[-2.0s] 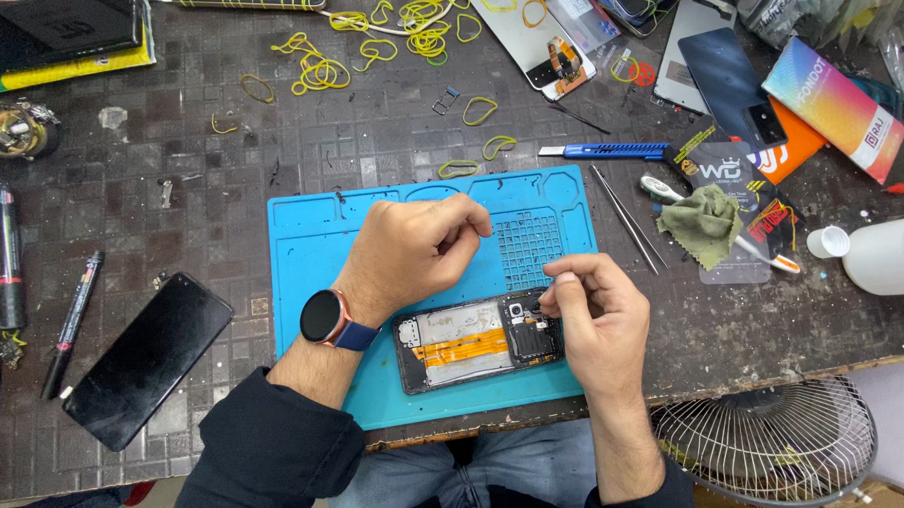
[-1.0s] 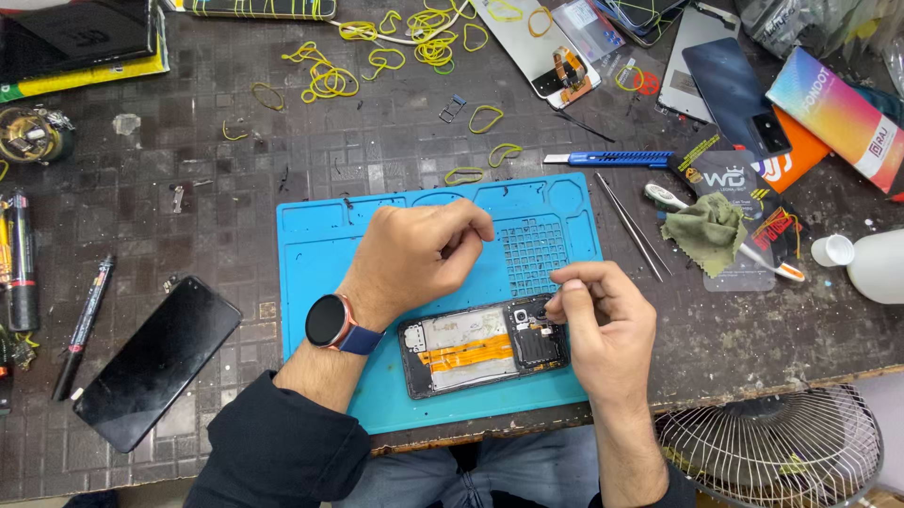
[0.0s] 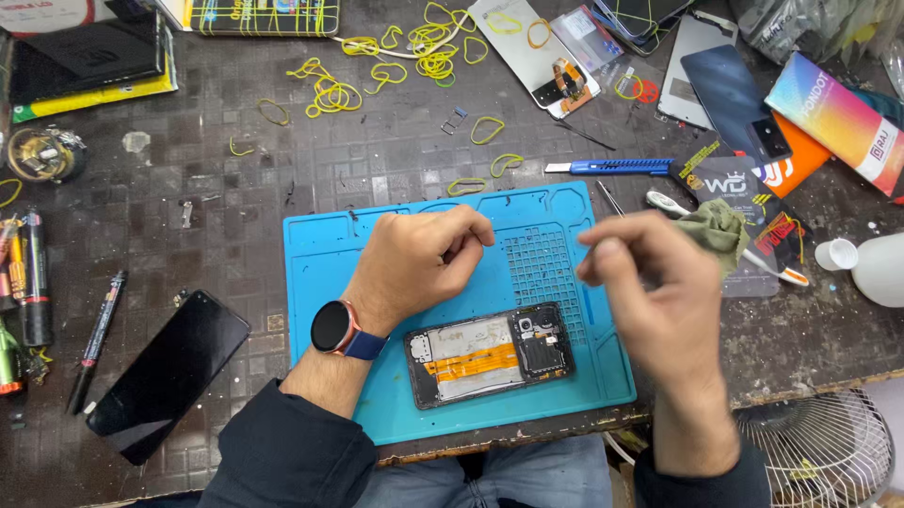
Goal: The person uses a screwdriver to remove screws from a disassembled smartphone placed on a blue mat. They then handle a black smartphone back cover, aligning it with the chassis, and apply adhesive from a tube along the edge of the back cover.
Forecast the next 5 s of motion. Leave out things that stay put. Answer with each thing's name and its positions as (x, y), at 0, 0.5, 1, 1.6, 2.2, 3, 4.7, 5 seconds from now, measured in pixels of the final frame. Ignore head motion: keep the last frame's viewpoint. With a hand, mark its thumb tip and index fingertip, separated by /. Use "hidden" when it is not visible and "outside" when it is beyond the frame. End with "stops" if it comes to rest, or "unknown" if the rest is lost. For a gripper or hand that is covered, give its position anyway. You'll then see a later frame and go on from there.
pink precision screwdriver: (6, 243) (6, 243) (6, 243) (6, 243) (6, 243) (6, 243) hidden (345, 143)
left hand: (473, 236)/(483, 239) (472, 238)/(484, 238) (496, 311)/(481, 300) (482, 225)/(480, 213) (513, 311)/(485, 295) (505, 317)/(489, 305) unknown
right hand: (604, 246)/(592, 244) (637, 162)/(626, 162) (619, 165)/(610, 164) (571, 230)/(575, 225) (644, 213)/(659, 199) (635, 179)/(648, 181) (612, 181)/(622, 180) (572, 230)/(577, 190)

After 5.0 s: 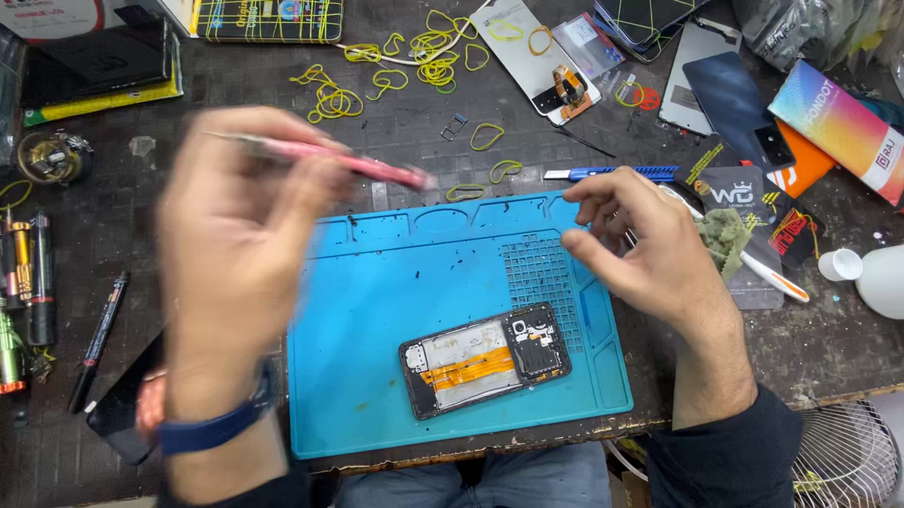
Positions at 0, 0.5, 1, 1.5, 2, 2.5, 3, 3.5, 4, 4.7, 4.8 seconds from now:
pink precision screwdriver: (328, 158) (533, 253) (562, 254) (527, 228) (532, 227) (633, 185) (647, 284) (628, 340) (622, 343) (622, 359) (620, 369)
left hand: (325, 165)/(303, 154) (511, 257)/(493, 248) (527, 281)/(529, 268) (440, 187)/(455, 211) (440, 186)/(457, 212) (523, 256)/(509, 254) (534, 279)/(517, 259) (544, 300)/(533, 268) (538, 291)/(527, 259) stops
right hand: (568, 238)/(573, 197) (544, 279)/(548, 248) (550, 266)/(559, 246) (522, 243)/(520, 221) (528, 238)/(525, 219) (631, 178)/(667, 140) (611, 313)/(716, 231) (589, 366)/(685, 298) (585, 369)/(675, 302) (577, 374)/(667, 334) (576, 378)/(665, 348)

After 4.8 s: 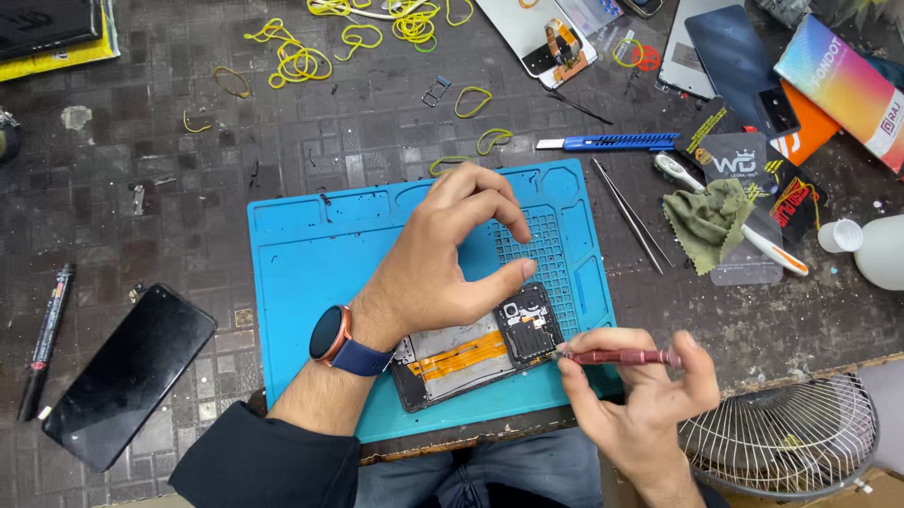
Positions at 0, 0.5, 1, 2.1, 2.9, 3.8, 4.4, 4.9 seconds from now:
pink precision screwdriver: (619, 357) (580, 372) hidden hidden (695, 321) (503, 210) (495, 219) (438, 276)
disassembled smartphone with orange flex cable: (477, 349) (477, 349) (477, 349) (475, 345) (471, 357) (458, 360) stops
left hand: (526, 274)/(515, 241) (504, 241)/(489, 221) (460, 328)/(448, 302) (430, 330)/(446, 308) (428, 334)/(436, 316) (398, 199)/(392, 188) (401, 198)/(395, 187) (366, 153)/(358, 150)
right hand: (567, 361)/(662, 331) (569, 377)/(606, 368) (562, 378)/(570, 350) (553, 388)/(559, 350) (632, 314)/(748, 287) (485, 233)/(509, 179) (481, 231)/(508, 193) (421, 303)/(446, 230)

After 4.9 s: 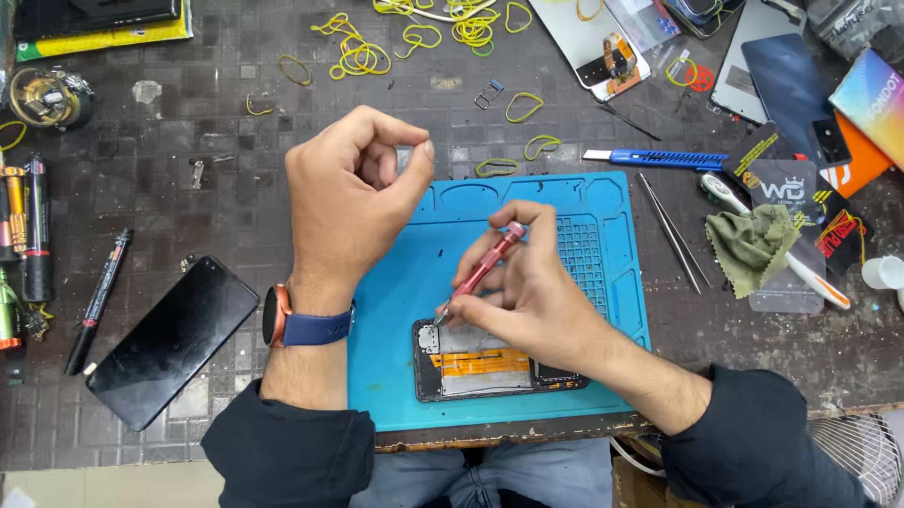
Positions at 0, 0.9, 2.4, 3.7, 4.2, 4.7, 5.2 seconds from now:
pink precision screwdriver: (480, 272) (455, 311) (459, 312) (586, 208) (585, 207) (586, 216) (593, 220)
left hand: (424, 144)/(416, 141) (430, 151)/(421, 145) (431, 153)/(423, 146) (500, 264)/(500, 250) (499, 263)/(497, 252) (501, 265)/(500, 255) (467, 247)/(491, 232)
right hand: (462, 298)/(493, 227) (439, 347)/(453, 273) (441, 348)/(456, 274) (541, 227)/(643, 152) (538, 230)/(637, 153) (538, 240)/(636, 164) (538, 246)/(653, 166)

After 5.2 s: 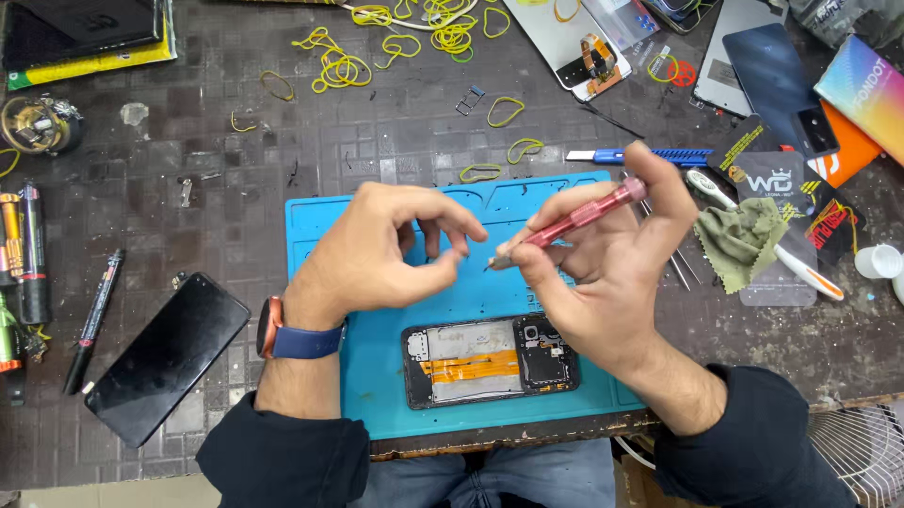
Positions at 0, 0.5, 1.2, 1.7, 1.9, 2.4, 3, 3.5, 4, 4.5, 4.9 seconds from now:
pink precision screwdriver: (569, 223) (443, 334) (439, 341) hidden hidden hidden hidden hidden hidden hidden hidden
left hand: (450, 254)/(473, 238) (422, 222)/(453, 214) (425, 225)/(456, 219) (427, 224)/(456, 219) (428, 224)/(455, 219) (432, 226)/(459, 217) stops
right hand: (519, 251)/(623, 168) (430, 373)/(441, 290) (428, 374)/(436, 302) (430, 404)/(407, 384) (423, 406)/(387, 396) (382, 447)/(340, 447) (397, 425)/(396, 411) (409, 415)/(402, 386) (390, 403)/(404, 400) (389, 405)/(397, 385) (406, 425)/(408, 403)

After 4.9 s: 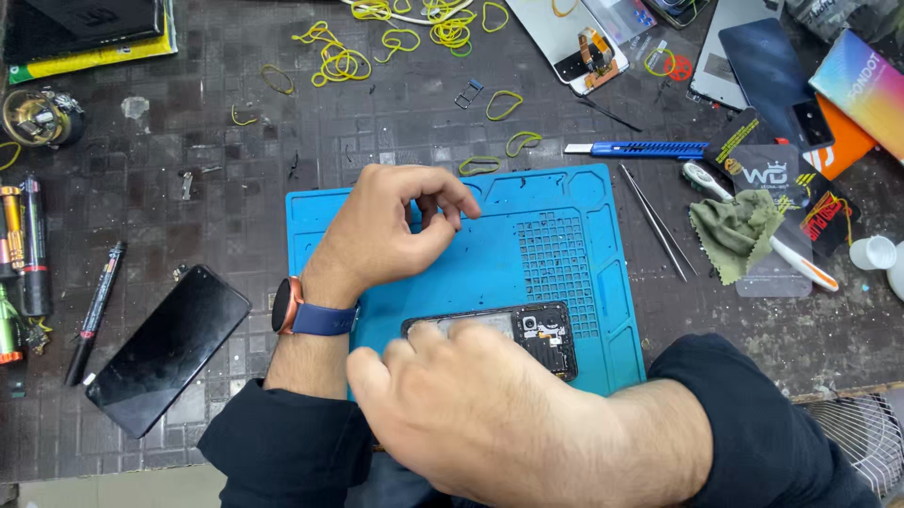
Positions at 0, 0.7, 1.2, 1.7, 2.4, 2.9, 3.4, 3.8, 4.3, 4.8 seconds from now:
pink precision screwdriver: hidden hidden hidden hidden hidden (648, 182) (801, 71) (868, 98) (742, 151) (686, 172)
left hand: (443, 218)/(469, 213) (444, 216)/(471, 211) (443, 220)/(470, 214) (441, 221)/(469, 214) (404, 172)/(425, 172) (308, 124)/(323, 115) (238, 131)/(250, 129) (205, 142)/(213, 144) (194, 142)/(209, 153) (188, 138)/(196, 137)
right hand: (414, 413)/(416, 391) (407, 379)/(432, 379) (430, 409)/(429, 382) (424, 403)/(436, 387) (395, 404)/(440, 385) (617, 204)/(647, 155) (851, 79)/(879, 63) outside/(847, 85) (799, 73)/(756, 114) (636, 205)/(675, 201)

